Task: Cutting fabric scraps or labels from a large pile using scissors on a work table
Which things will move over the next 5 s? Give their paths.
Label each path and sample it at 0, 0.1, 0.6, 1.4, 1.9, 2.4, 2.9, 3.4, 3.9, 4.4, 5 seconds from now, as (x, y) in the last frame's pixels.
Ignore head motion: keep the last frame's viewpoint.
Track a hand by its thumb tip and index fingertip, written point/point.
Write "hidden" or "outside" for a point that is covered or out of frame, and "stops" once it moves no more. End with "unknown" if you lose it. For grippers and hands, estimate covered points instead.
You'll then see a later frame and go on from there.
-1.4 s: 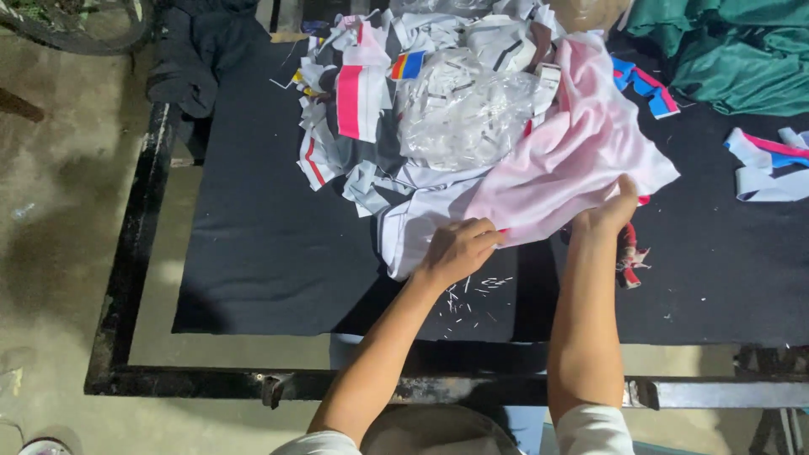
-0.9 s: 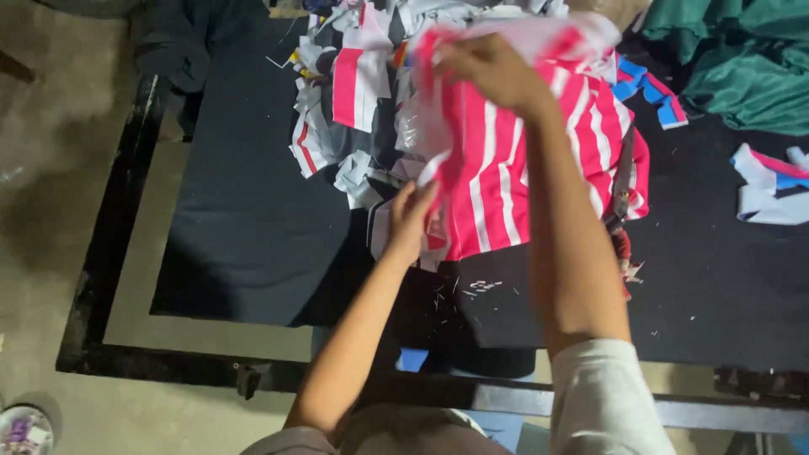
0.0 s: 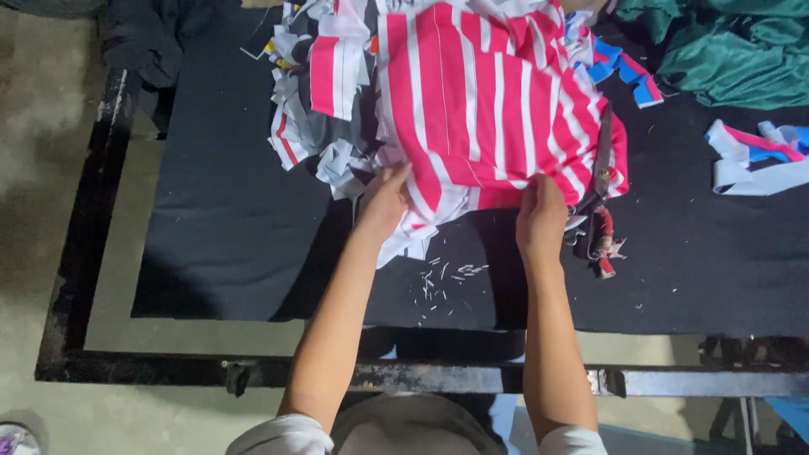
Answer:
pink and white striped fabric: (493, 111) (496, 110) (494, 119) (494, 123) (492, 120) (490, 118) (487, 119) (494, 128) (521, 119) (530, 131) (538, 133)
left hand: (412, 161)/(407, 165) (424, 167)/(417, 171) (403, 159)/(412, 166) (420, 166)/(416, 192) (447, 183)/(435, 188) (423, 190)/(428, 190) (428, 177)/(415, 195) (448, 200)/(437, 206) (465, 236)/(451, 237) (460, 205)/(448, 223) (456, 210)/(466, 205)
right hand: (530, 186)/(530, 183) (534, 181)/(535, 187) (477, 209)/(496, 179) (574, 209)/(595, 208) (488, 158)/(506, 130) (444, 23)/(437, 26) (492, 84)/(505, 71) (547, 209)/(567, 189) (421, 61)/(427, 63) (456, 48)/(481, 54) (651, 8)/(651, 22)

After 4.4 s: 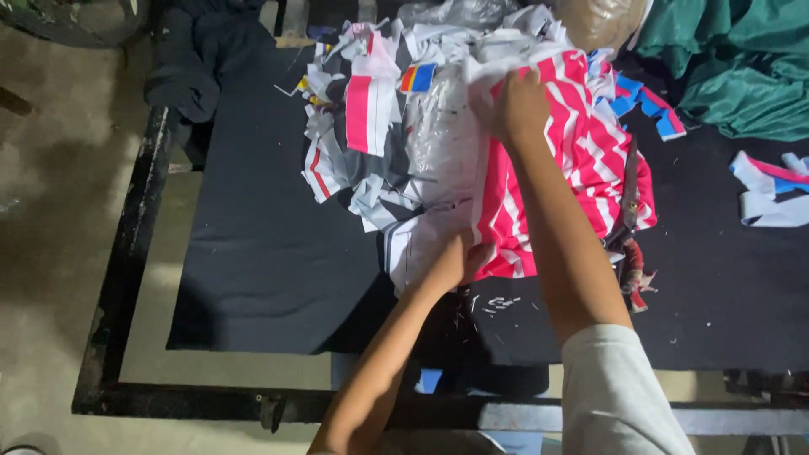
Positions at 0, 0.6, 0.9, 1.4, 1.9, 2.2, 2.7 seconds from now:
pink and white striped fabric: (562, 164) (568, 165) (534, 155) (519, 162) (517, 169) stops
left hand: (496, 238)/(482, 255) (489, 242)/(498, 237) (455, 212)/(455, 226) (449, 209)/(448, 211) (449, 205)/(444, 207) (445, 204)/(437, 206) (451, 203)/(447, 203)
right hand: (484, 84)/(508, 89) (677, 46)/(676, 57) (508, 22)/(504, 25) (552, 151)/(544, 121) (592, 259)/(585, 241) (606, 259)/(617, 243) (589, 263)/(623, 265)

